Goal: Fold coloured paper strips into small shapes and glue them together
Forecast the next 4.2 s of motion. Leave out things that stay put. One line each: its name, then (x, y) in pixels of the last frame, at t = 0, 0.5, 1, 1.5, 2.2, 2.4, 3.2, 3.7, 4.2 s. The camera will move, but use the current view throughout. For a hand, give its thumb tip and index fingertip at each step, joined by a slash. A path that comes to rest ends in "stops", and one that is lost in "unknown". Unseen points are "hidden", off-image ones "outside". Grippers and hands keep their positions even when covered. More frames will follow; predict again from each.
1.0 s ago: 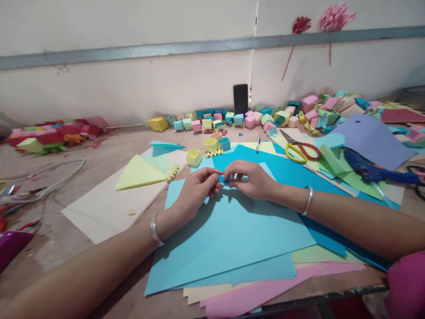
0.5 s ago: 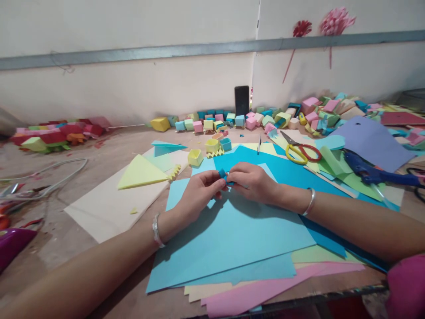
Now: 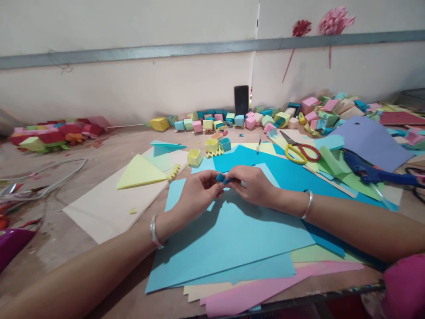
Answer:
small folded blue paper piece: (221, 178) (224, 179) (224, 187) (221, 181) (224, 179) (225, 179) (225, 178) (227, 188) (231, 189)
left hand: (226, 185)/(226, 181) (228, 187)/(225, 175) (230, 196)/(225, 181) (228, 191)/(227, 181) (229, 183)/(228, 180) (229, 184)/(230, 185) (225, 184)/(225, 181) (227, 192)/(228, 190) (227, 192)/(228, 191)
right hand: (229, 181)/(228, 185) (229, 183)/(232, 180) (230, 193)/(232, 183) (229, 183)/(222, 182) (231, 180)/(228, 183) (231, 180)/(230, 185) (233, 179)/(229, 179) (232, 189)/(229, 190) (238, 190)/(232, 190)

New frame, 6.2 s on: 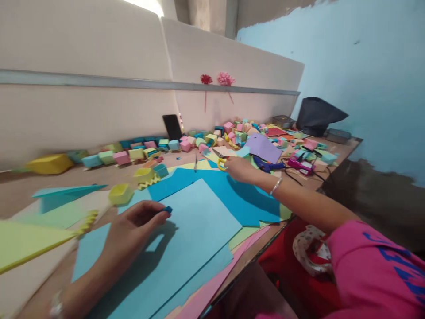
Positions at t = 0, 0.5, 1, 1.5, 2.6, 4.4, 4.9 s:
small folded blue paper piece: (168, 210) (162, 208) (156, 208) (161, 205) (166, 212) (165, 211) (158, 209)
scissors with red and yellow handles: (222, 161) (223, 148) (202, 216) (205, 216) (205, 222) (215, 167) (198, 178)
left hand: (172, 213)/(165, 211) (164, 210)/(166, 203) (161, 209)/(154, 209) (163, 212)/(156, 209) (170, 218)/(167, 216) (166, 216)/(162, 214) (161, 209)/(157, 209)
right hand: (229, 172)/(228, 171) (215, 154)/(219, 155) (219, 220)/(192, 206) (216, 222)/(197, 203) (213, 228)/(195, 210) (220, 166)/(221, 164) unknown

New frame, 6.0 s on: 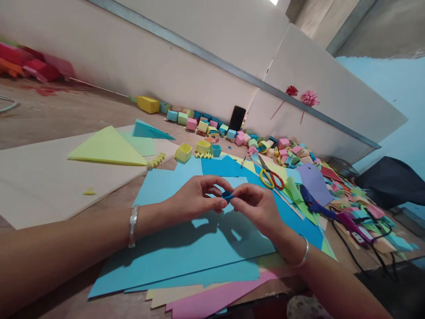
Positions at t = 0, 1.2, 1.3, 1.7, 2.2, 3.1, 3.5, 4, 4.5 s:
small folded blue paper piece: (228, 196) (226, 207) (226, 207) (226, 204) (222, 187) (214, 182) (208, 182) (214, 176) (218, 179)
left hand: (230, 206)/(232, 194) (224, 211)/(225, 216) (224, 212)/(226, 216) (225, 208)/(225, 210) (222, 192)/(221, 192) (212, 184)/(213, 186) (214, 186)/(211, 185) (218, 181)/(215, 185) (218, 186)/(216, 189)
right hand: (231, 201)/(233, 201) (231, 207)/(233, 216) (231, 208)/(234, 217) (233, 209)/(228, 212) (229, 203)/(218, 190) (220, 192)/(210, 187) (214, 182)/(214, 187) (220, 177)/(215, 183) (221, 180)/(221, 182)

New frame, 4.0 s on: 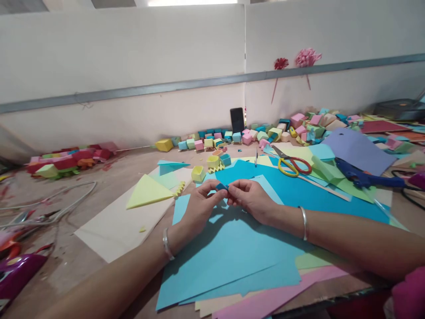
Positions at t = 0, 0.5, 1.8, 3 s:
right hand: (226, 188)/(228, 193) (232, 188)/(233, 190) (233, 198)/(230, 204) (230, 192)/(232, 193)

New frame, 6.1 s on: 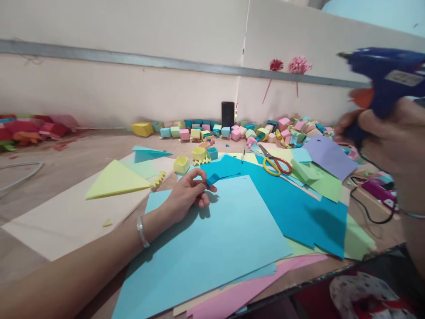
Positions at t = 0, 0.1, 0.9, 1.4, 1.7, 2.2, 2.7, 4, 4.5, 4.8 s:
small folded blue paper piece: (212, 180) (210, 180) (215, 182) (214, 182) (200, 172) (188, 173) (189, 172) stops
blue hot glue gun: hidden (324, 81) (227, 160) (227, 159) (234, 153) (218, 177) stops
left hand: (214, 183)/(207, 182) (214, 183)/(206, 183) (214, 184)/(210, 184) (209, 190)/(209, 189) (200, 180)/(197, 176) (193, 177)/(186, 176) (186, 181)/(190, 177) stops

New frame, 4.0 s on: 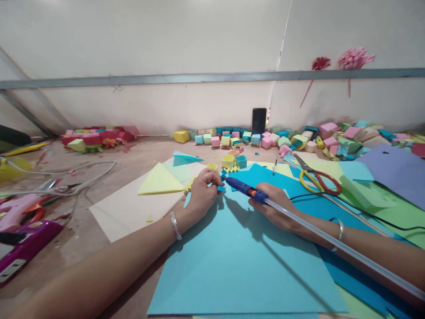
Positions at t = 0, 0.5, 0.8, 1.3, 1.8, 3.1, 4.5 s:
small folded blue paper piece: (222, 179) (222, 179) (222, 178) (225, 178) (243, 193) (244, 194) (232, 180)
blue hot glue gun: (246, 189) (246, 189) (247, 186) (255, 178) (260, 175) (264, 171) (267, 168)
left hand: (216, 191)/(222, 188) (216, 190)/(222, 187) (215, 189)/(221, 186) (221, 186)/(224, 183) (235, 196)/(234, 185) (247, 202)/(244, 198) (235, 187)/(231, 181)
right hand: (250, 200)/(258, 202) (250, 200)/(260, 201) (251, 198)/(261, 200) (253, 191)/(261, 193) (242, 202)/(250, 184) (249, 194)/(253, 187) (254, 181)/(258, 185)

